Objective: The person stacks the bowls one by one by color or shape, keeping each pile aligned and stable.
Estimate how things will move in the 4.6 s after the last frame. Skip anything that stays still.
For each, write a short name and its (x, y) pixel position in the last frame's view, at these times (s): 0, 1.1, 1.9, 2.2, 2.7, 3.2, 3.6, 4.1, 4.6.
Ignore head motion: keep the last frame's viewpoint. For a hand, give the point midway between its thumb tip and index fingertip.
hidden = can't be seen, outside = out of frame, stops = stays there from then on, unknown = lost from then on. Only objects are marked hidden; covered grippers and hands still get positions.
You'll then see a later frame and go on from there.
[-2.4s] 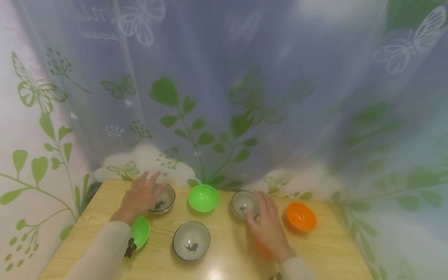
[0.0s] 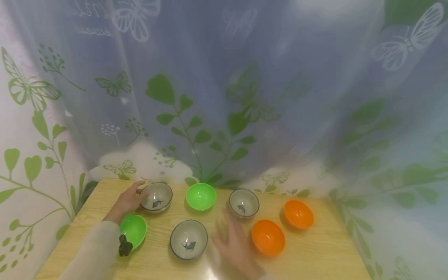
gray ceramic bowl with dark rim: (156, 198) (156, 198) (156, 197) (156, 197) (156, 198) (157, 196) (159, 196) (164, 198) (168, 200)
left hand: (150, 183) (150, 187) (149, 186) (149, 187) (149, 187) (150, 185) (153, 184) (158, 185) (163, 187)
right hand: (219, 215) (212, 221) (208, 223) (206, 223) (205, 223) stops

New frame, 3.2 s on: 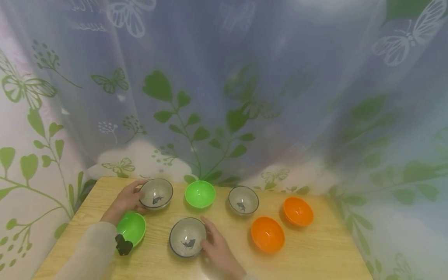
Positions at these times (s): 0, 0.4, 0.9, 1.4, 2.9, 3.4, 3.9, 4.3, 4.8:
gray ceramic bowl with dark rim: (156, 194) (158, 194) (162, 196) (167, 199) (177, 219) (180, 226) (182, 229) (184, 230) (186, 232)
left hand: (149, 183) (152, 183) (157, 184) (162, 186) (174, 201) (178, 207) (179, 209) (180, 210) (182, 212)

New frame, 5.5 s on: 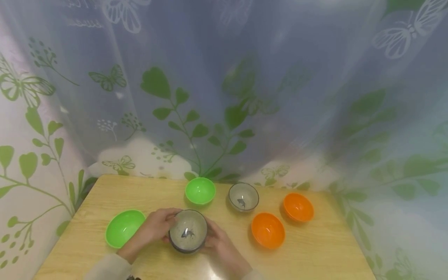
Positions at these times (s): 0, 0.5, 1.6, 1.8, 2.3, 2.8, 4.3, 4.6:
right hand: (202, 223) (203, 221) (203, 221) (203, 222) (208, 220) (217, 214) (243, 190) (247, 187)

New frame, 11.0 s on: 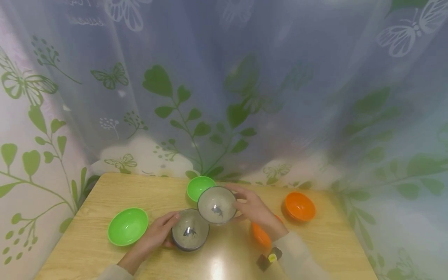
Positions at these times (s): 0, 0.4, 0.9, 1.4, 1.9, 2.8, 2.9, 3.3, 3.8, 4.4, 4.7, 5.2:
gray ceramic bowl with dark rim: (218, 205) (213, 209) (207, 213) (202, 217) (199, 221) (196, 225) (196, 225) (193, 225) stops
right hand: (228, 192) (225, 195) (219, 199) (214, 203) (212, 206) (208, 209) (208, 209) (206, 209) stops

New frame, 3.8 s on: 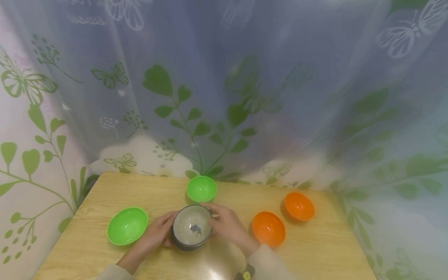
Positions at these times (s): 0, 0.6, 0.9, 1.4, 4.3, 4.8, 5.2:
gray ceramic bowl with dark rim: (192, 226) (190, 226) (190, 226) (190, 226) (161, 258) (157, 263) (158, 264)
left hand: (181, 210) (180, 209) (180, 208) (180, 208) (161, 244) (156, 247) (152, 249)
right hand: (205, 208) (204, 210) (204, 210) (204, 209) (183, 237) (180, 243) (182, 241)

